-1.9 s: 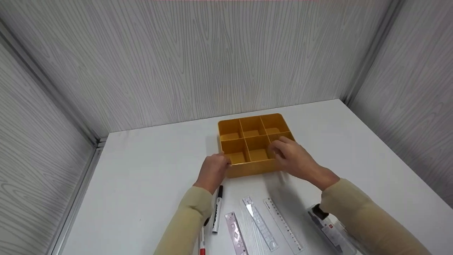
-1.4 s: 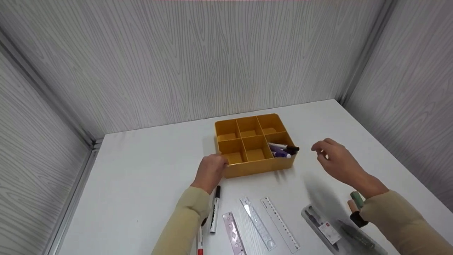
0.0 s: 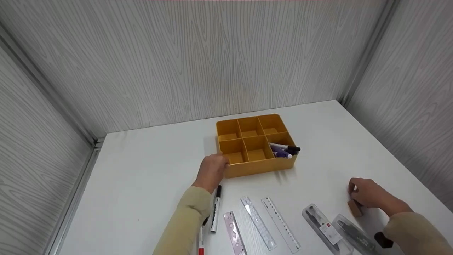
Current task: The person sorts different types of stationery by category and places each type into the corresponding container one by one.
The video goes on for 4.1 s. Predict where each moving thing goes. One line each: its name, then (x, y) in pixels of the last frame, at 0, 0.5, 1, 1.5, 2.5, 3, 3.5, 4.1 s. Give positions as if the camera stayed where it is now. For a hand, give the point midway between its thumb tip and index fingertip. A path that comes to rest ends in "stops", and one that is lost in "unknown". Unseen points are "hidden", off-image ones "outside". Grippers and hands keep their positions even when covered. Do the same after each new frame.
green eraser: (352, 192) (338, 169) (311, 152) (273, 150) hidden hidden hidden hidden
right hand: (348, 190) (328, 168) (304, 151) (268, 149) (250, 159) (249, 156) (274, 150) (321, 160)

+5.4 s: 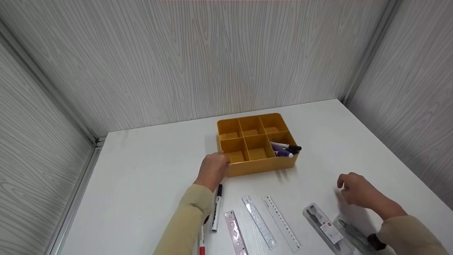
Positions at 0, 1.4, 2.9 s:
right hand: (337, 186) (257, 144) (255, 148)

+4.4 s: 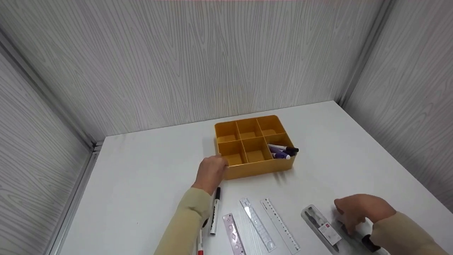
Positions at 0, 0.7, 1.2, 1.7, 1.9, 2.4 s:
clear compass case with green insert: (352, 236) (338, 211) (333, 202) (300, 185) (280, 174) (247, 161)
right hand: (340, 218) (326, 200) (325, 196) (293, 178) (276, 170) (246, 159)

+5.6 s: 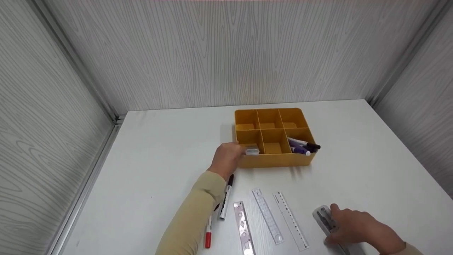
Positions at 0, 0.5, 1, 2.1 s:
clear compass case with white and red label: (334, 227) (331, 220) (317, 197) hidden
right hand: (326, 222) (327, 215) (311, 193) unknown

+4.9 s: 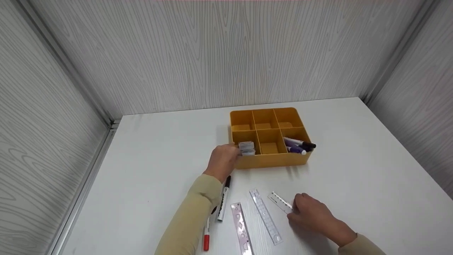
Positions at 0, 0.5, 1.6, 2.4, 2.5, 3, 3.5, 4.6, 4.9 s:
clear ruler with black markings: (292, 211) (290, 206) (297, 135) (291, 126) stops
right hand: (289, 209) (289, 204) (297, 137) (292, 126) (291, 127) (287, 131) (287, 128) (277, 181) (266, 203)

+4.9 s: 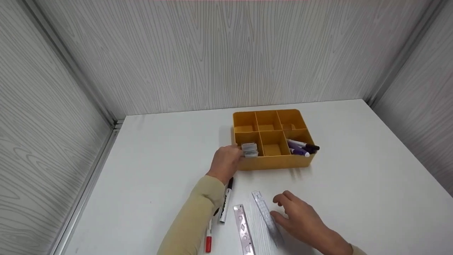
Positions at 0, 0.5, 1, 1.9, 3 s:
clear bluish ruler: (268, 219) (267, 218) (274, 213) (280, 196) hidden
right hand: (269, 205) (266, 218) (279, 216) (286, 199) unknown

